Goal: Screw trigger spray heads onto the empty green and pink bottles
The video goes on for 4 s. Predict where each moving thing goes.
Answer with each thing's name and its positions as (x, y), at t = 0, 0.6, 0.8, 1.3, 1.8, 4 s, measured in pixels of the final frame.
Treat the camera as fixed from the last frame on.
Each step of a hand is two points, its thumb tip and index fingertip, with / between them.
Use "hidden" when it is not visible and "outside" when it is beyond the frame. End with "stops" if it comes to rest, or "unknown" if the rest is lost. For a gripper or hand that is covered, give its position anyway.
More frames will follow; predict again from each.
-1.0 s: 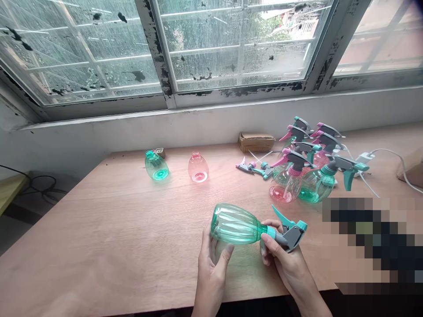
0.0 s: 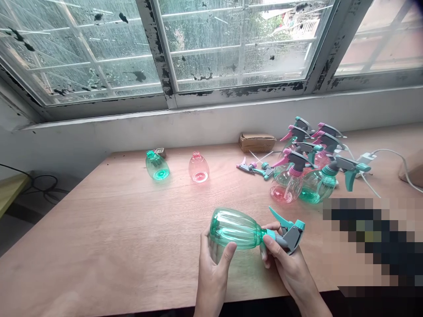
green ribbed plastic bottle: (236, 230) (240, 229) (237, 232) (239, 230) (238, 229) (271, 285)
teal and grey trigger spray head: (290, 236) (294, 234) (291, 237) (292, 236) (291, 235) (324, 252)
left hand: (232, 238)/(221, 225) (241, 244)/(222, 221) (230, 238)/(220, 223) (241, 246)/(220, 224) (242, 246)/(219, 221) outside/(258, 282)
right hand: (266, 234)/(267, 232) (270, 231)/(272, 232) (265, 234)/(268, 235) (267, 233)/(269, 236) (266, 233)/(269, 235) (298, 241)/(292, 250)

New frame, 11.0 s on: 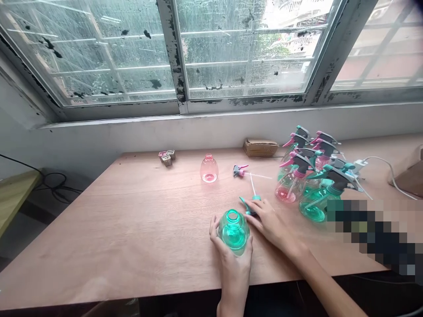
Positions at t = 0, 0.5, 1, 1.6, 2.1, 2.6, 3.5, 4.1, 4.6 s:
green ribbed plastic bottle: (233, 231) (239, 226) (248, 228) (247, 224) (237, 228) (239, 219) (240, 221) (242, 219) (238, 221)
teal and grey trigger spray head: (252, 208) (388, 256) (335, 239) (289, 225) (286, 234) (286, 228) (286, 229) (288, 230) (285, 234)
left hand: (245, 234)/(216, 219) (238, 239)/(231, 216) (240, 243)/(245, 217) (250, 237)/(251, 215) (229, 221)/(218, 214) (231, 224)/(218, 215) (233, 223)/(220, 218) (228, 222)/(220, 213) (231, 221)/(217, 213)
right hand: (246, 214)/(242, 201) outside/(366, 235) unknown

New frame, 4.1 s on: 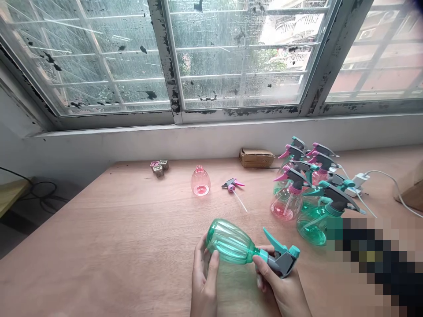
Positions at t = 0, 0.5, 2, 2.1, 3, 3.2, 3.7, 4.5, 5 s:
teal and grey trigger spray head: (282, 261) (279, 266) (273, 270) (277, 264) (282, 263) (282, 264) (284, 265) (285, 263) (284, 260)
left hand: (214, 248)/(208, 234) (217, 247)/(205, 234) (217, 246)/(202, 233) (220, 248)/(204, 232) (215, 250)/(205, 233) (217, 248)/(204, 233) (216, 254)/(206, 234) (223, 254)/(207, 234) (223, 252)/(208, 233)
right hand: (253, 255)/(254, 255) (250, 262)/(252, 249) (247, 263)/(249, 257) (250, 260)/(250, 251) (253, 257)/(251, 251) (253, 258)/(252, 251) (256, 259)/(256, 249) (255, 256)/(255, 246) (258, 253)/(255, 247)

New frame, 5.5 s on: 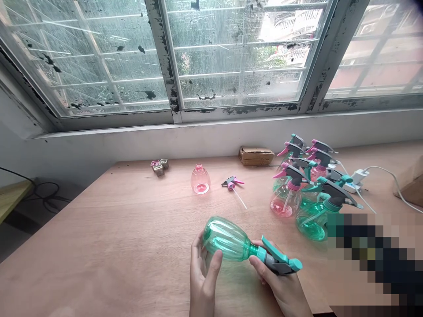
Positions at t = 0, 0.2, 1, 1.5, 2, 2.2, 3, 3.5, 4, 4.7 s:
green ribbed plastic bottle: (227, 239) (229, 239) (229, 239) (231, 238) (233, 236) (230, 242) (234, 242) (237, 234) (231, 238) (234, 239)
teal and grey trigger spray head: (280, 262) (282, 258) (284, 258) (285, 260) (286, 254) (283, 260) (289, 254) (290, 252) (285, 261) (289, 257)
left hand: (216, 246)/(206, 230) (223, 246)/(207, 230) (221, 245)/(203, 230) (221, 245)/(209, 229) (227, 250)/(211, 228) (215, 242)/(208, 231) (219, 245)/(212, 231) (224, 248)/(215, 230) (222, 245)/(209, 234) (226, 249)/(211, 232)
right hand: (252, 254)/(252, 246) (255, 252)/(253, 245) (254, 251)/(253, 244) (255, 252)/(254, 242) (258, 248)/(256, 242) (254, 253)/(253, 243) (261, 248)/(258, 243) (262, 246)/(260, 242) (256, 253)/(255, 243) (258, 251)/(258, 246)

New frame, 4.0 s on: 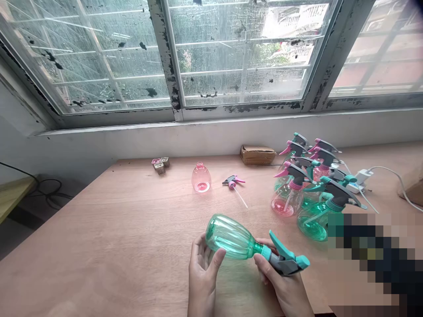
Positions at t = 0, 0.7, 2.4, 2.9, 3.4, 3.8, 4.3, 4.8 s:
green ribbed plastic bottle: (231, 237) (235, 238) (235, 235) (239, 235) (228, 240) (235, 238) (229, 241) (235, 238)
teal and grey trigger spray head: (286, 261) (289, 257) hidden (295, 254) (287, 264) (292, 255) (286, 265) (292, 257)
left hand: (223, 244)/(209, 233) (226, 248)/(211, 231) (230, 251)/(217, 228) (227, 249)/(216, 226) (227, 245)/(217, 230) (236, 255)/(217, 228) (222, 244)/(213, 228) (233, 254)/(215, 227)

